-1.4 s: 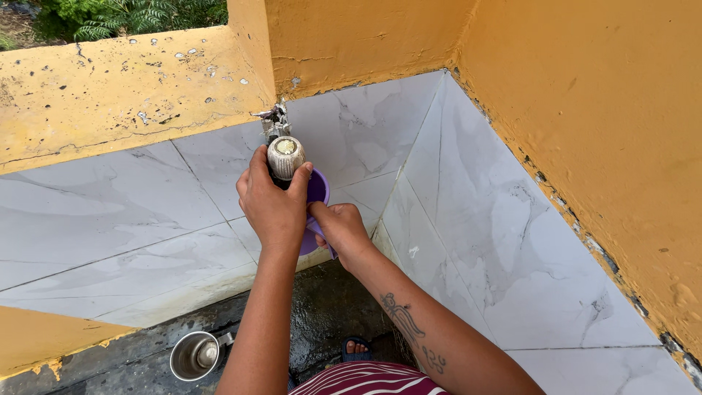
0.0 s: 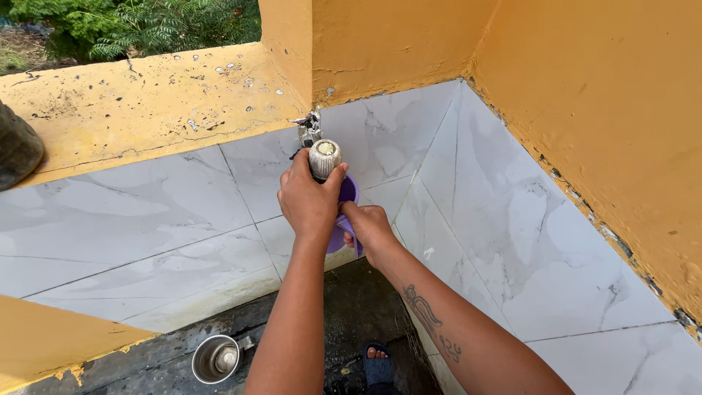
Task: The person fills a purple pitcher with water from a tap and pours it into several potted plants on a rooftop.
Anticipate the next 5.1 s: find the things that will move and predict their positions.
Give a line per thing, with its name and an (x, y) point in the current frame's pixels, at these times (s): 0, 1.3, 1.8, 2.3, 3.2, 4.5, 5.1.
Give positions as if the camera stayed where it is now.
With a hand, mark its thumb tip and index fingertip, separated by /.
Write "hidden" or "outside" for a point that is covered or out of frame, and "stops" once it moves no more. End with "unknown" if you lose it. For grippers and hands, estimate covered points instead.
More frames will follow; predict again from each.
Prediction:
purple plastic pitcher: (338, 214) (338, 220) (325, 213) (329, 225) (324, 225) (320, 222) (316, 224)
white ribbed tap knob: (325, 158) (342, 171) stops
left hand: (344, 165)/(312, 152) (346, 179)/(310, 161) (302, 206)/(308, 228) (316, 238)/(320, 245) (312, 243)/(306, 241) (306, 239)/(302, 236) (305, 243)/(296, 237)
right hand: (340, 204)/(342, 222) (346, 206)/(350, 222) (343, 211)/(340, 222) (346, 226)/(346, 236) (341, 230)/(341, 241) (337, 230)/(336, 238) (336, 232)/(336, 236)

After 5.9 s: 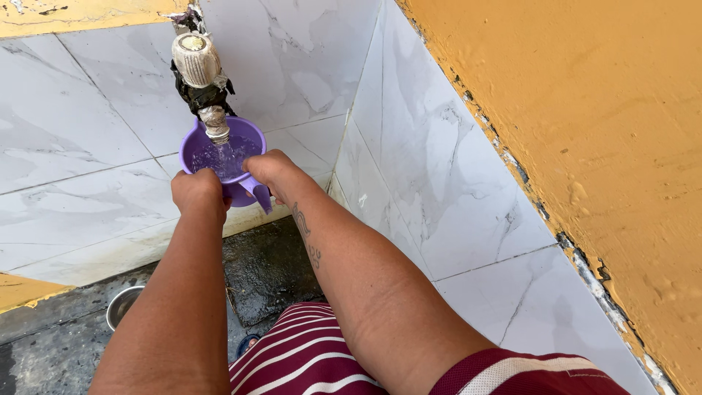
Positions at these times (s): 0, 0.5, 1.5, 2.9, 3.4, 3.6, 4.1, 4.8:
purple plastic pitcher: (224, 160) (229, 160) (239, 163) (253, 176) (259, 172) (259, 169) (253, 170) (255, 176)
white ribbed tap knob: (196, 58) (196, 58) (196, 58) (196, 58) (201, 50) (207, 51) (208, 57) (216, 57)
left hand: (209, 178)/(206, 174) (212, 178)/(211, 173) (223, 176)/(215, 172) (233, 90)/(200, 84) (250, 69)/(183, 48) (244, 63)/(194, 38) (243, 86)/(228, 58) (246, 79)/(224, 59)
right hand: (244, 166)/(248, 178) (247, 169)/(251, 180) (258, 172)/(260, 185) (263, 180)/(268, 192) (270, 178)/(275, 188) (273, 175)/(277, 187) (272, 173)/(275, 183) (277, 179)/(281, 186)

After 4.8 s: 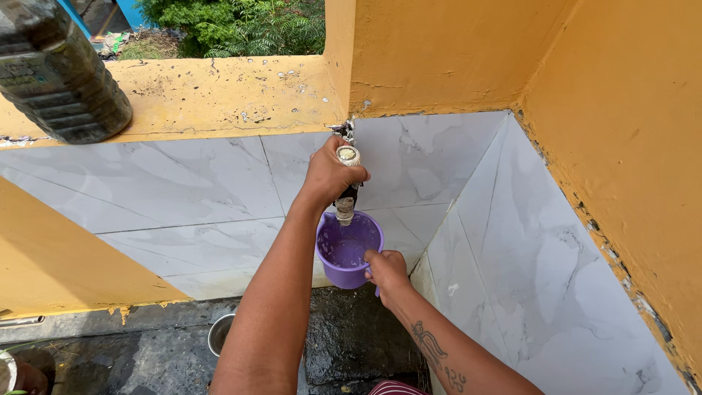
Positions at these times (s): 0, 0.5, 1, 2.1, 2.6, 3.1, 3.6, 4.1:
purple plastic pitcher: (349, 249) (343, 261) (275, 280) outside outside outside outside outside
left hand: (365, 175)/(350, 156) (339, 212)/(305, 204) (259, 299)/(265, 296) outside outside outside outside outside
right hand: (367, 255)/(369, 263) (361, 265)/(363, 274) (300, 286)/(301, 295) (15, 372)/(30, 377) outside outside outside outside

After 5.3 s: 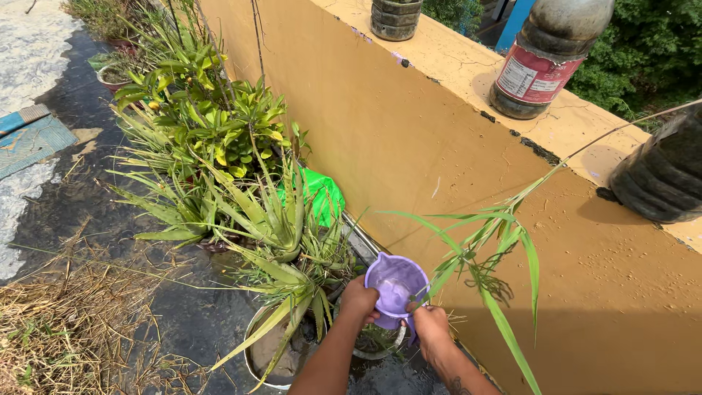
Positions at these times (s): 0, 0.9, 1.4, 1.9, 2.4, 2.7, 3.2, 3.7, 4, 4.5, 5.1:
purple plastic pitcher: (396, 289) (392, 297) (393, 299) (392, 301) (398, 308) (404, 320) (408, 318) (403, 312) (399, 311) stops
left hand: (372, 295)/(375, 278) (372, 300)/(373, 286) (375, 299)/(374, 289) (376, 300)/(375, 296) (380, 307)/(380, 301) (387, 317)/(372, 305) (388, 313)/(378, 313) (395, 313)/(383, 317) (387, 318)/(381, 312) (382, 311)/(377, 304) (381, 313)/(374, 307)
right hand: (408, 307)/(407, 312) (406, 311)/(404, 316) (406, 308)/(403, 317) (406, 310)/(403, 318) (411, 319)/(409, 327) (419, 331)/(417, 332) (420, 327)/(419, 337) (414, 321)/(412, 335) (411, 318)/(407, 331) (408, 311)/(404, 327) (407, 315)/(400, 324)

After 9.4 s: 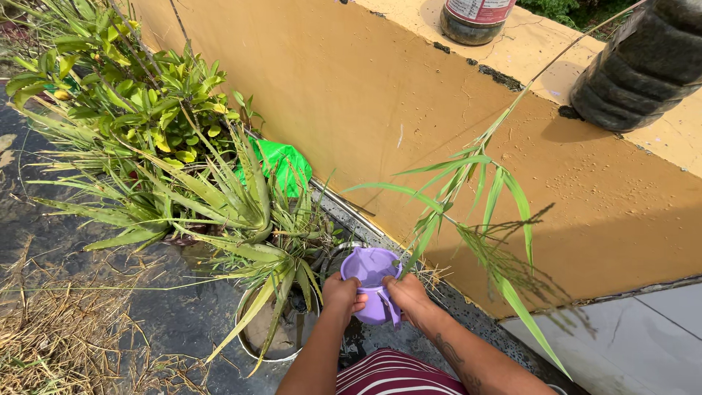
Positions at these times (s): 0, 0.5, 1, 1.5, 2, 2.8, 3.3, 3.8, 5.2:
purple plastic pitcher: (372, 283) (372, 283) (376, 280) (386, 283) (385, 285) (385, 284) (382, 287) stops
left hand: (357, 283)/(354, 277) (357, 280)/(356, 278) (362, 276)/(360, 274) (370, 279)/(370, 279) (370, 280)/(371, 282) (367, 281)/(368, 282) (360, 284)/(364, 284) stops
right hand: (386, 278)/(384, 288) (386, 273)/(383, 282) (381, 271)/(393, 292) (394, 275)/(403, 293) (392, 275)/(403, 297) (395, 274)/(405, 295) (392, 274)/(402, 296) stops

